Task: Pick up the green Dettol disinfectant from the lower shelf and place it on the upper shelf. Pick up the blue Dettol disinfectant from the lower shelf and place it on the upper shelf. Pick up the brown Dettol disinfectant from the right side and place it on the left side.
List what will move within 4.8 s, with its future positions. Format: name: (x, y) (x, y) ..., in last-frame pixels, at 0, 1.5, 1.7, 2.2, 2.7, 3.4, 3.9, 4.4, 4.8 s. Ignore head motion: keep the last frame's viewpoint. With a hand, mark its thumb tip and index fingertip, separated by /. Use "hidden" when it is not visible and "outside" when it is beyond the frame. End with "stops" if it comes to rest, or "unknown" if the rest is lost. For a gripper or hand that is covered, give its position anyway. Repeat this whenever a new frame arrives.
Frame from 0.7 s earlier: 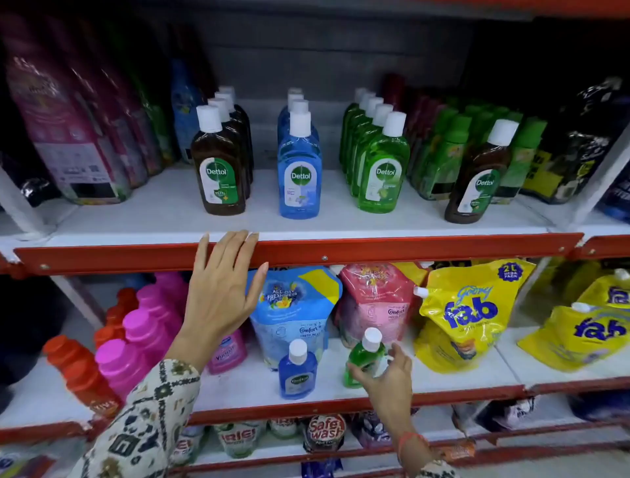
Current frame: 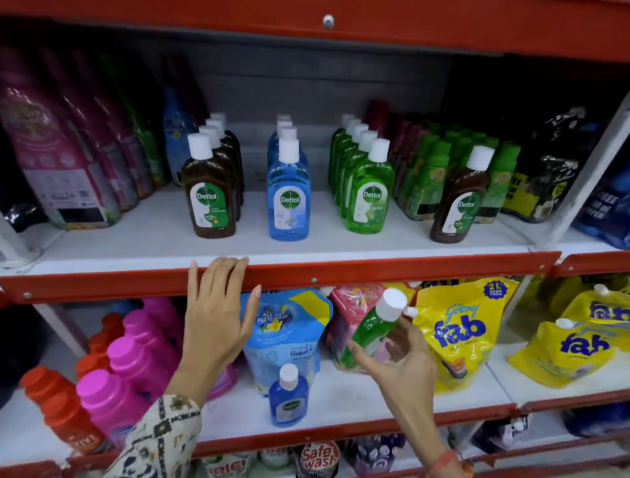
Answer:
green Dettol bottle: (374, 329) (376, 209) stops
blue Dettol bottle: (288, 397) (288, 397) (288, 397) (289, 385) (311, 286) (301, 214) stops
left hand: (253, 286)/(241, 262) (246, 295)/(236, 265) (234, 300)/(224, 266) (230, 296)/(223, 265) (222, 291)/(224, 267) (229, 289)/(228, 268) (254, 275)/(243, 246) (261, 273)/(248, 245) (251, 272)/(235, 239)
right hand: (349, 349)/(388, 319) (331, 320)/(371, 297) (278, 391)/(327, 358) (263, 398)/(304, 374) (285, 300)/(333, 261) (279, 211)/(320, 192) (342, 217)/(358, 190) (438, 219)/(484, 211) (425, 207)/(467, 206)

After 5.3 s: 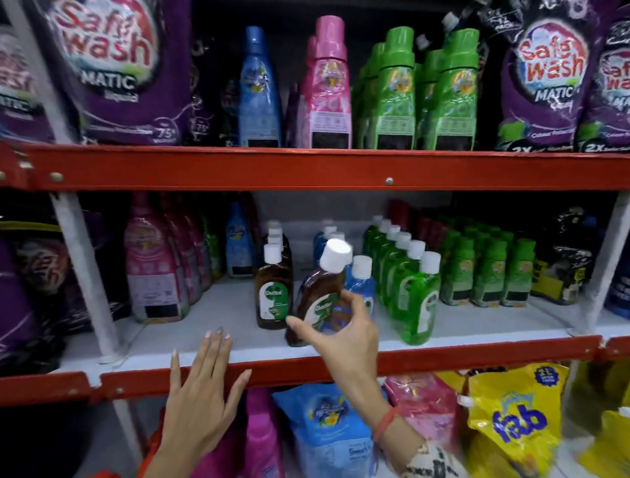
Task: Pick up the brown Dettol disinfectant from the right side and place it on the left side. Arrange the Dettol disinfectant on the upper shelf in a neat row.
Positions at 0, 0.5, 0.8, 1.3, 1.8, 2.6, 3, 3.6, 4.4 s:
blue Dettol bottle: (361, 295) (361, 295) (361, 295) (361, 295) (361, 295) (357, 307) stops
brown Dettol bottle: (318, 295) (275, 310) (274, 309) (270, 312) (274, 313) stops
left hand: (248, 368)/(228, 343) (235, 375)/(227, 334) (251, 345)/(252, 326) (231, 325)/(259, 321) (251, 328)/(252, 330) (338, 299)/(341, 312) (333, 301)/(331, 312) (325, 304)/(340, 311) (408, 286)/(410, 308)
right hand: (291, 321)/(333, 291) (252, 327)/(293, 312) (271, 314)/(286, 328) (296, 314)/(298, 350) (296, 317)/(291, 323) (379, 305)/(367, 326) (377, 306)/(367, 331) (396, 306)/(383, 322) (452, 301)/(440, 310)

